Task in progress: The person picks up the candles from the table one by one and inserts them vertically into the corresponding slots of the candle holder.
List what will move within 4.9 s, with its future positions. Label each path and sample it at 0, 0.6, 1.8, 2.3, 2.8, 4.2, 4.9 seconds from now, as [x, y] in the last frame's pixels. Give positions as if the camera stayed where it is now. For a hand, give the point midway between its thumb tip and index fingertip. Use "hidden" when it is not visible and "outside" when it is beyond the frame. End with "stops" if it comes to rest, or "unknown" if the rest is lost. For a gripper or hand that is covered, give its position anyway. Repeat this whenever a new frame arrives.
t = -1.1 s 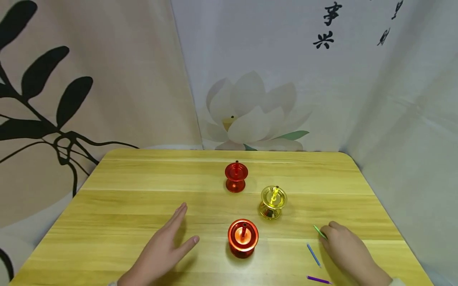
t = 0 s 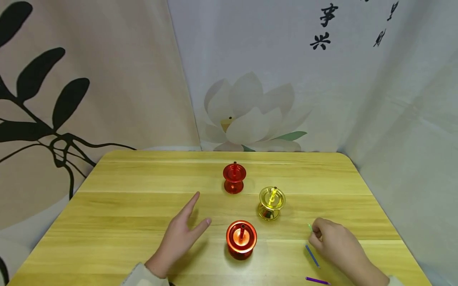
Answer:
green candle: [313, 229] [304, 228] [291, 222] [286, 221] [283, 221] [280, 220] [279, 216]
dark red candle holder: [234, 177] [234, 177] [234, 177] [234, 177] [234, 177] [235, 182] [236, 186]
left hand: [200, 205] [209, 197] [215, 183] [221, 176] [227, 171] [230, 177] [231, 181]
right hand: [310, 235] [303, 234] [288, 227] [282, 227] [280, 227] [277, 226] [275, 221]

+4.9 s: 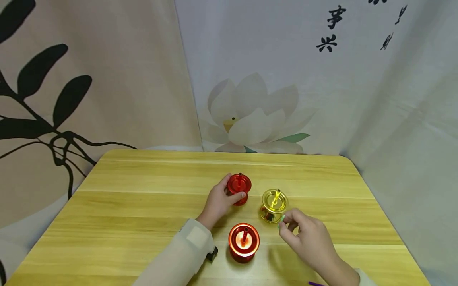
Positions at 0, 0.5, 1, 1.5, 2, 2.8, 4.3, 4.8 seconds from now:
green candle: [283, 219] [278, 206] [270, 195] [259, 184] [248, 170] [242, 170] stops
left hand: [233, 183] [233, 182] [233, 182] [233, 182] [233, 182] [233, 182] [224, 189] [226, 202]
right hand: [279, 225] [275, 212] [267, 199] [256, 187] [245, 175] [238, 170] [264, 185] [285, 197]

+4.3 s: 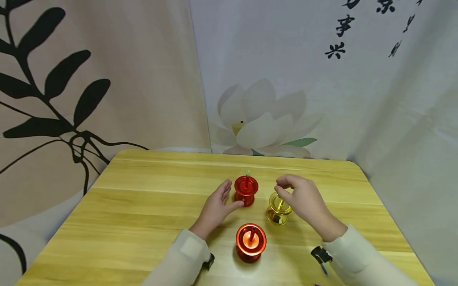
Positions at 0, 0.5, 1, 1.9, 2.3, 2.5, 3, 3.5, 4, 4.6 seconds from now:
blue candle: [323, 267] [323, 267] [323, 267] [319, 257] [320, 251] [320, 254] [316, 246] [316, 244] [313, 209] [295, 188]
left hand: [232, 189] [234, 202] [248, 207] [261, 206] [264, 203] [267, 202] [272, 201] [276, 200] stops
right hand: [272, 186] [292, 198] [305, 238] [321, 262] [319, 257] [318, 255] [307, 252] [306, 251] [301, 214] [285, 192]

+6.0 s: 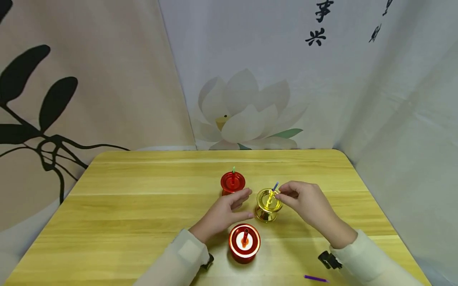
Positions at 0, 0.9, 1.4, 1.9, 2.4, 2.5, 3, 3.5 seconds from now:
purple candle: [316, 278] [308, 276] [306, 265] [307, 259] [293, 250] [291, 248] [283, 241] [265, 226]
left hand: [248, 201] [241, 236] stops
right hand: [272, 195] [306, 274] [306, 271] [296, 268] [281, 257] [280, 256] [270, 247] [253, 233]

